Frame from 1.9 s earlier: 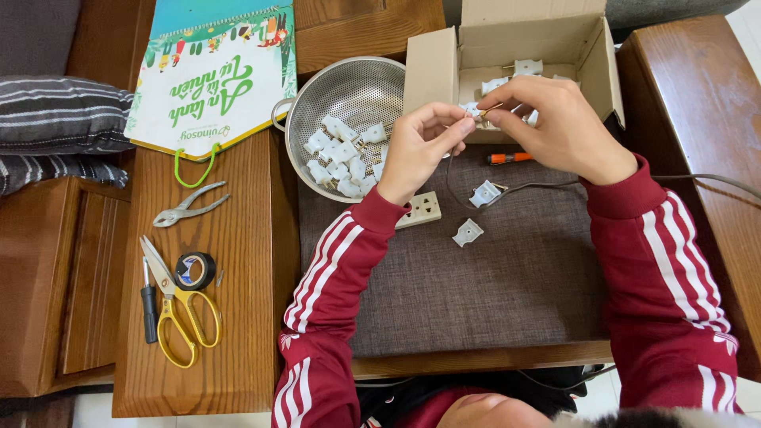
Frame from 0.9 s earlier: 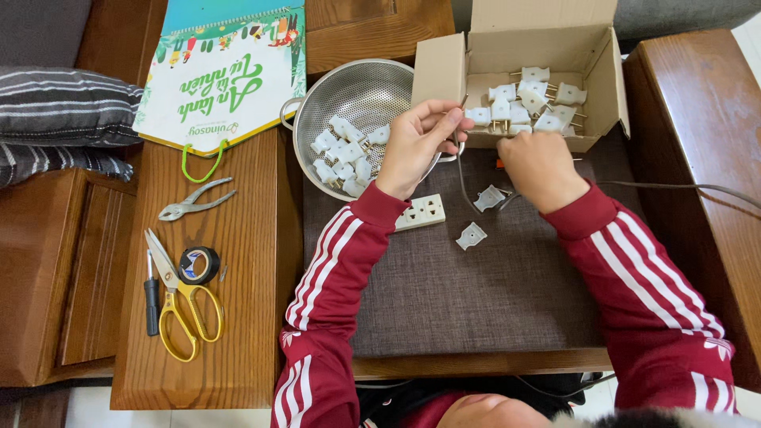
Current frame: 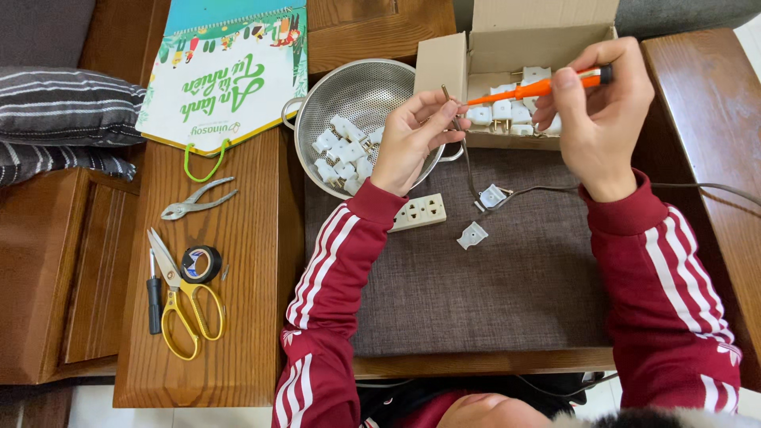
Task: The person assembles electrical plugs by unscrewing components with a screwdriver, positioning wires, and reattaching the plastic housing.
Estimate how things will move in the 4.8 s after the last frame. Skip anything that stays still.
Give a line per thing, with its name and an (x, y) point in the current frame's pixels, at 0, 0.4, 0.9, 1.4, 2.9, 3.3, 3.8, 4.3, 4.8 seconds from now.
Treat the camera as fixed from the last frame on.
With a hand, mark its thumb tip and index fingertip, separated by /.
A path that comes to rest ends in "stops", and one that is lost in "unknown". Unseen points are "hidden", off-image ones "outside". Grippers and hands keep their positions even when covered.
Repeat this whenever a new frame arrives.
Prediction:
orange screwdriver: (537, 88) (540, 80) (538, 83) (534, 85) (533, 90) (532, 91) (529, 92) (529, 89) (579, 98)
right hand: (563, 64)/(579, 72) (566, 57)/(575, 68) (560, 60)/(570, 71) (557, 62)/(566, 72) (559, 68)/(558, 64) (567, 66)/(555, 69) (559, 65)/(547, 77) (535, 86)/(555, 66) (594, 42)/(571, 78)

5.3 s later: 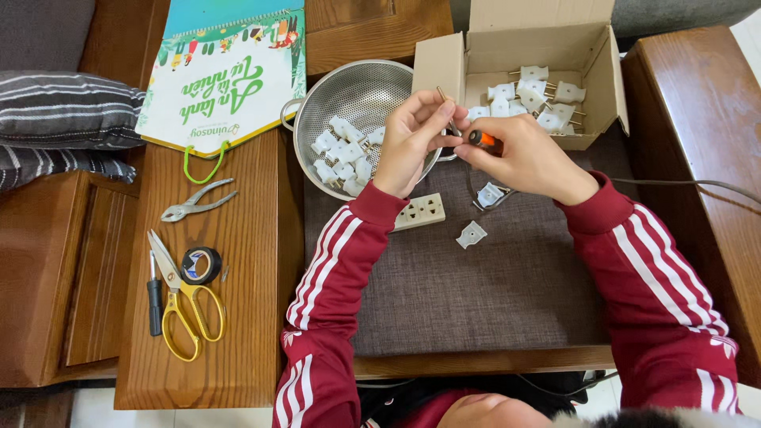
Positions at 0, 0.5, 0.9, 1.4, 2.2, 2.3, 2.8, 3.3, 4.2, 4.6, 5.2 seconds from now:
orange screwdriver: (487, 143) (490, 142) (497, 127) (519, 101) (520, 92) (516, 93) (517, 95) (514, 94) (528, 99) (511, 102) (489, 133)
brown electrical cord: (504, 200) (506, 199) (519, 191) (532, 187) (536, 184) (536, 185) (532, 185) (535, 182) (544, 172) (518, 178) (494, 195)
brass plug pin: (442, 95) (445, 100) (460, 108) (445, 98) (438, 91) (437, 90) (435, 90) (433, 91) (449, 106) (447, 102) (442, 96)
left hand: (451, 105)/(455, 100) (453, 108)/(455, 104) (467, 118)/(467, 109) (452, 105)/(457, 101) (445, 104)/(451, 97) (445, 103)/(451, 98) (443, 103)/(449, 95) (441, 101)/(448, 97) (457, 113)/(459, 109) (451, 105)/(454, 98) (463, 112)/(466, 102)
right hand: (464, 151)/(466, 151) (475, 148)/(477, 151) (468, 129)/(462, 118) (498, 99)/(482, 102) (523, 78)/(531, 84) (522, 79)/(531, 85) (528, 78)/(544, 81) (518, 89)/(530, 86) (531, 95)/(552, 71) (495, 102)/(487, 104) (452, 140)/(450, 125)

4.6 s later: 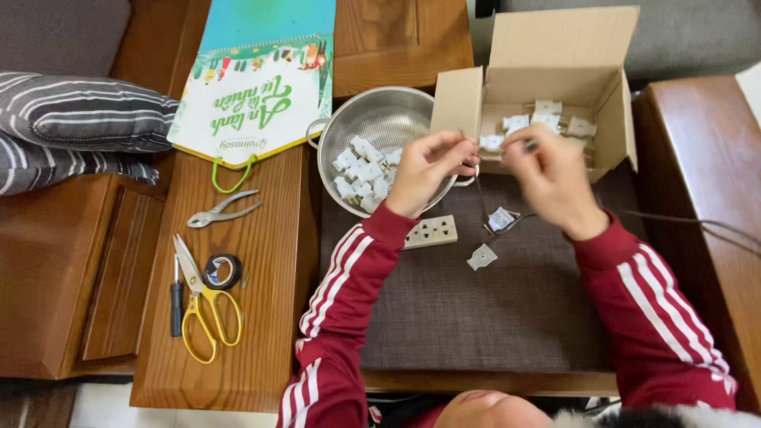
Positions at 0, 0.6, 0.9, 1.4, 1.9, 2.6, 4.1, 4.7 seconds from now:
orange screwdriver: (527, 146) (504, 172) (507, 167) (473, 209) (535, 150) (530, 150) (522, 146) (517, 144)
brown electrical cord: (530, 215) (507, 229) (510, 229) (549, 208) stops
brass plug pin: (466, 141) (462, 135) (460, 132) (455, 130) (459, 134) (448, 128) stops
left hand: (470, 145)/(473, 138) (481, 151)/(484, 142) (468, 141)/(473, 137) (459, 137)/(467, 137) (464, 144)/(470, 143) (454, 139)/(460, 138) (457, 142)/(460, 135) (454, 141)/(455, 133)
right hand: (511, 145)/(505, 146) (469, 176)/(468, 162) (483, 166)/(480, 158) (448, 218)/(443, 211) (565, 144)/(561, 142) (548, 147)/(557, 145) (538, 130)/(534, 153) (523, 146)/(525, 138)

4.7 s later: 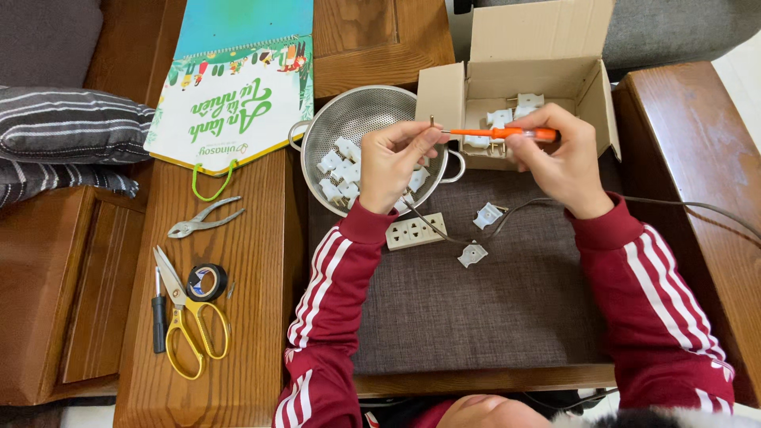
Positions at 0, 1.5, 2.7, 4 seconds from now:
orange screwdriver: (503, 133) (521, 140) (531, 171) (493, 179)
brown electrical cord: (535, 201) (537, 200) (522, 206) (582, 197)
brass plug pin: (432, 122) (438, 126) (449, 141) (458, 142)
left hand: (438, 132)/(439, 124) (440, 134)/(439, 126) (462, 150)/(448, 142) (455, 148)/(464, 141)
right hand: (509, 135)/(510, 126) (497, 147)/(497, 135) (510, 184)/(512, 179) (497, 202)/(490, 192)

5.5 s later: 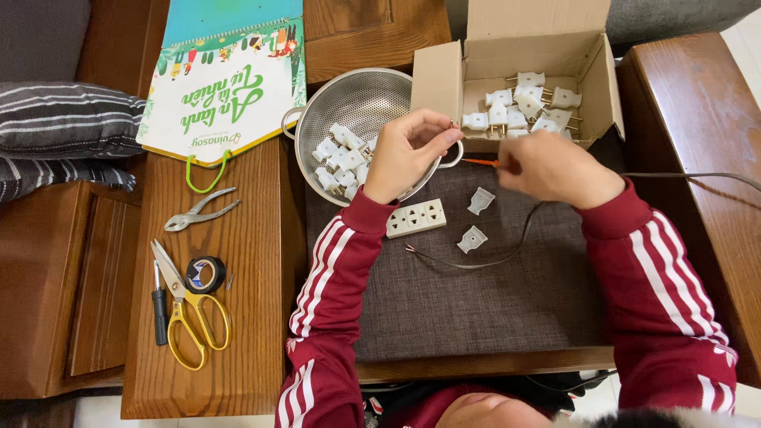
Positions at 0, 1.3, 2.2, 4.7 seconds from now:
brass plug pin: (454, 125) (468, 131) (464, 128) (472, 139)
left hand: (458, 133)/(456, 126) (467, 141)/(467, 127) (465, 134)/(470, 127) (472, 148)/(468, 146)
right hand: (499, 176)/(508, 173) (475, 140)/(472, 154) (474, 142)/(469, 141) (504, 224)/(504, 211)

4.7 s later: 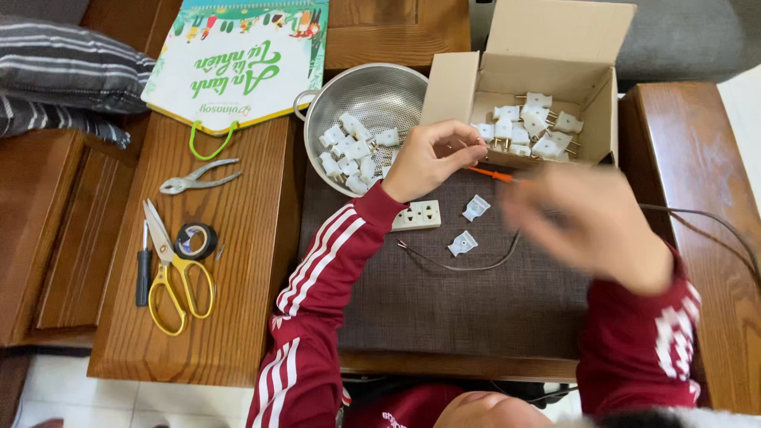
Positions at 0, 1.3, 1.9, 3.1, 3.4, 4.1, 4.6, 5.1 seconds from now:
white plug housing half: (476, 208) (476, 208) (476, 206) (497, 137) (500, 128) (490, 129) (484, 124) (489, 137)
brass plug pin: (484, 144) (475, 127) (474, 129) (468, 124) (482, 131) (475, 129) (468, 123) (474, 134)
left hand: (483, 153)/(479, 150) (474, 136)/(476, 123) (472, 133)/(476, 123) (469, 127)/(470, 115) (483, 142)/(484, 128) (479, 136)/(476, 124) (470, 131)/(463, 124) (477, 140)/(471, 132)
right hand: (508, 225)/(509, 213) (496, 193)/(502, 193) (480, 207)/(485, 189) (491, 142)/(493, 118) (493, 136)/(499, 104) (500, 135)/(493, 110) (479, 189)/(476, 179) (472, 196)/(473, 192)

